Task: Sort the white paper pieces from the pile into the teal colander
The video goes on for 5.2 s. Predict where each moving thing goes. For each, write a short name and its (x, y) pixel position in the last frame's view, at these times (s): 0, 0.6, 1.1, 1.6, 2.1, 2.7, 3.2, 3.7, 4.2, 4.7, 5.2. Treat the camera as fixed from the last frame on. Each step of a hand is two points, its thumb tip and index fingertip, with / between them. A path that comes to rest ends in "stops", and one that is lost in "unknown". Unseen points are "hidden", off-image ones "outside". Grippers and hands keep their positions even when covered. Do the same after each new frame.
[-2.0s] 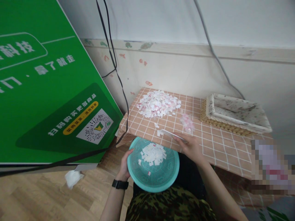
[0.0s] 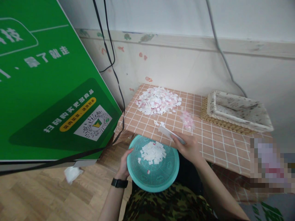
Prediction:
white scraper card: (171, 134) (169, 131) (170, 132) (162, 124) (167, 133) (169, 127) (163, 134) (160, 129) (179, 121) (180, 132) (180, 137)
small bunch of white paper pieces: (159, 125) (168, 123) (168, 123) (168, 123) (168, 123) (168, 123) (168, 123) (168, 123) (168, 123) (167, 126) (165, 131)
right hand: (175, 138)/(171, 133) (172, 136)/(170, 128) (173, 138)/(171, 131) (165, 130)/(163, 123) (172, 137)/(169, 131) (173, 132)/(169, 126) (163, 142)/(158, 138) (159, 138)/(156, 133) (181, 125)/(179, 120) (183, 136)/(180, 131) (183, 140)/(179, 136)

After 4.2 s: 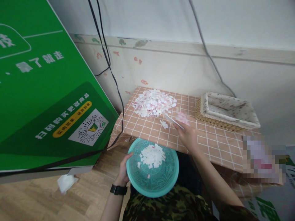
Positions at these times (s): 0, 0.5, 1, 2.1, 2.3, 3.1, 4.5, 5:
white scraper card: (174, 122) (175, 132) (176, 137) (170, 135) (173, 138) (168, 137) (162, 116) (162, 114)
small bunch of white paper pieces: (164, 124) (163, 127) (161, 132) (158, 137) (158, 137) (156, 132) hidden hidden
right hand: (177, 126)/(175, 121) (178, 136)/(175, 131) (179, 140)/(175, 136) (171, 139)/(167, 135) (178, 141)/(175, 137) (173, 140)/(169, 136) (165, 118)/(164, 114) (165, 112)/(164, 110)

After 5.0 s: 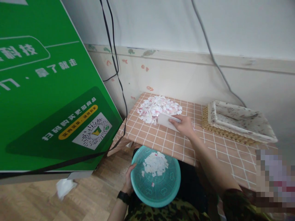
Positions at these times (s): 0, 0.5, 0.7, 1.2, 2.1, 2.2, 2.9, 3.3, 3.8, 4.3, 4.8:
white scraper card: (168, 121) (167, 124) (167, 125) (165, 125) (162, 128) (162, 129) (167, 127) (165, 130) (162, 134) (164, 130) (162, 127)
right hand: (171, 119)/(170, 118) (170, 122)/(168, 120) (170, 122)/(168, 120) (168, 124)/(165, 123) (166, 128)/(164, 126) (166, 128)/(164, 127) (170, 130)/(169, 127) (168, 132)/(165, 128) (167, 135)/(164, 131) (166, 130)/(164, 127) (165, 127)/(163, 124)

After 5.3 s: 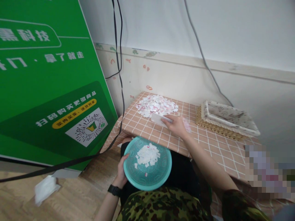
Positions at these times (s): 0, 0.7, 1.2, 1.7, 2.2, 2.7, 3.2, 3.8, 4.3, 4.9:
white scraper card: (161, 120) (163, 120) (166, 122) (163, 121) (160, 123) (154, 130) (162, 120) (156, 120) (156, 122) (158, 124)
left hand: (129, 156)/(132, 155) (128, 155)/(131, 154) (127, 158)/(130, 156) (129, 159)/(131, 157) (128, 156)/(132, 155) (125, 151)/(129, 148) (125, 152)/(129, 149) (126, 151)/(128, 151) stops
right hand: (164, 120)/(161, 118) (167, 121)/(164, 118) (168, 123)/(167, 120) (166, 122)/(163, 119) (165, 123)/(162, 122) (159, 131)/(154, 129) (166, 120)/(164, 118) (160, 121)/(157, 119) (161, 124)/(158, 121) (162, 124)/(159, 122)

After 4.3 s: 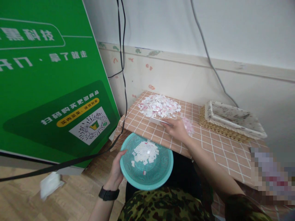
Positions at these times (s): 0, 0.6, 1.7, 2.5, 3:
teal colander: (147, 161) (147, 161) (147, 161) (147, 162) (152, 164)
white scraper card: (159, 122) (161, 124) (162, 126) (165, 130) (175, 143)
left hand: (127, 151)/(130, 150) (127, 152)/(130, 151) (127, 151)/(130, 150) (130, 155)/(133, 154) (134, 158)/(131, 147)
right hand: (164, 124)/(161, 121) (165, 124)/(162, 123) (166, 128)/(162, 126) (170, 130)/(169, 128) (183, 139)/(181, 134)

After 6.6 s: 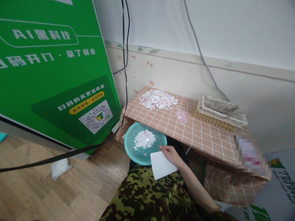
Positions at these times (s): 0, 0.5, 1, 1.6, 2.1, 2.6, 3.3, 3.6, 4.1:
teal colander: (146, 144) (145, 144) (146, 144) (140, 151) (144, 164) (154, 154) (157, 152) stops
white scraper card: (163, 165) (163, 165) (163, 163) (165, 177) (166, 123) (165, 118) stops
right hand: (161, 147)/(165, 155) (161, 147)/(165, 155) (161, 147)/(166, 154) (160, 153)/(161, 158) (172, 114)/(172, 117) (153, 135)/(152, 134) (153, 133)/(150, 134) (147, 137)/(148, 139) (149, 135)/(148, 137)

